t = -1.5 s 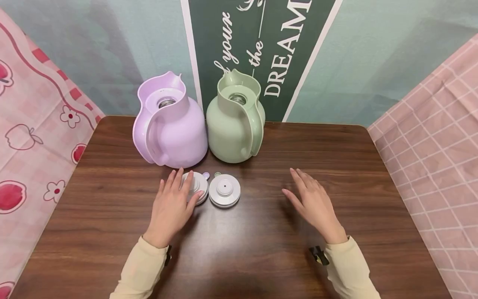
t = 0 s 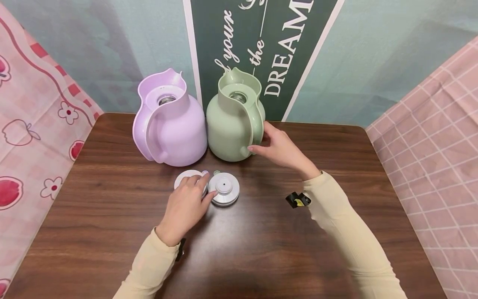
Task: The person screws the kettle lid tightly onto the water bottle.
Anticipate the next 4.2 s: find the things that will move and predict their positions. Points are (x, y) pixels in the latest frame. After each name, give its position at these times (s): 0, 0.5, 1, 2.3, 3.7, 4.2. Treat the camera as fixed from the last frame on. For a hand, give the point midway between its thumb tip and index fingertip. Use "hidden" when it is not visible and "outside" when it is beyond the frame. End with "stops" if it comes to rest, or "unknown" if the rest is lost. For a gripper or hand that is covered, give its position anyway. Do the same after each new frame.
green thermos kettle: (235, 118) (235, 118) (235, 118) (235, 118) (240, 120) (245, 123)
left hand: (215, 185) (221, 184) (221, 171) (218, 136) (222, 135) (226, 138)
right hand: (255, 139) (254, 137) (255, 137) (255, 137) (259, 144) (264, 148)

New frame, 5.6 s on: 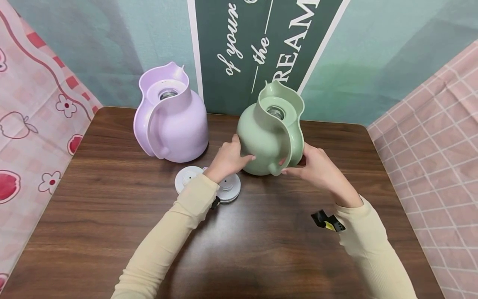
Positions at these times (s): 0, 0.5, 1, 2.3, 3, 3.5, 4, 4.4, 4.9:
green thermos kettle: (270, 132) (280, 137) (287, 142) (296, 148) (295, 148) (293, 148) (291, 153) stops
green and white kettle lid: (228, 188) (228, 188) (228, 188) (228, 188) (228, 188) (228, 188) (228, 188) (228, 188) (232, 201)
left hand: (250, 144) (258, 148) (263, 153) (270, 159) (269, 160) (259, 171) (245, 183) (240, 189) (235, 192)
right hand: (288, 165) (297, 172) (303, 179) (310, 189) (310, 188) (310, 189) (306, 195) stops

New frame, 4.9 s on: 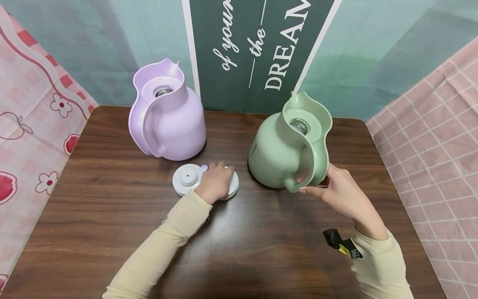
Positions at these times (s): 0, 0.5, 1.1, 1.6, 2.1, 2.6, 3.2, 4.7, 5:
green and white kettle lid: (229, 184) (230, 183) (231, 179) (234, 173) (235, 166) (235, 159) (234, 155) (234, 127) (233, 122)
left hand: (233, 185) (233, 183) (234, 181) (238, 176) (238, 167) (235, 160) (233, 157) (234, 130) (233, 125)

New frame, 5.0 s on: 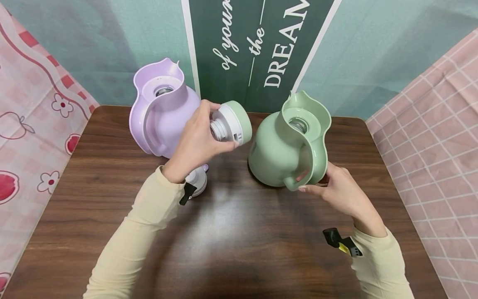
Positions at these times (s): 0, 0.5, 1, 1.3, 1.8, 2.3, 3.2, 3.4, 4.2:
green and white kettle lid: (231, 125) (234, 117) (241, 114) (246, 111) (256, 96) (281, 86) (317, 88) (319, 94) (315, 108)
left hand: (232, 126) (234, 118) (244, 113) (247, 110) (256, 96) (281, 84) (317, 89) (320, 94) (315, 106)

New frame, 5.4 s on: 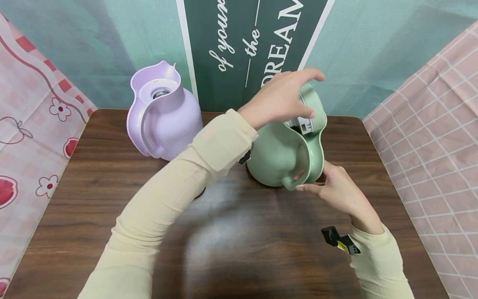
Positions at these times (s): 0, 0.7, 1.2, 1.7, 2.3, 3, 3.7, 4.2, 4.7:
left hand: (325, 95) (312, 108) (309, 106) (310, 104) (306, 106) (314, 104) (313, 109) (312, 109) (317, 107)

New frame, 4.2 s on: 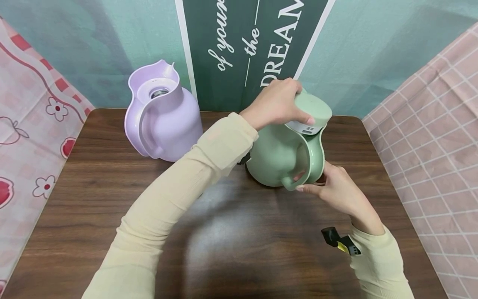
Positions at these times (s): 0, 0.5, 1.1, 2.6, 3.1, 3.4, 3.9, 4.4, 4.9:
left hand: (312, 109) (318, 108) (318, 108) (311, 115) (311, 112) (309, 110) (302, 114) (300, 115) (303, 112)

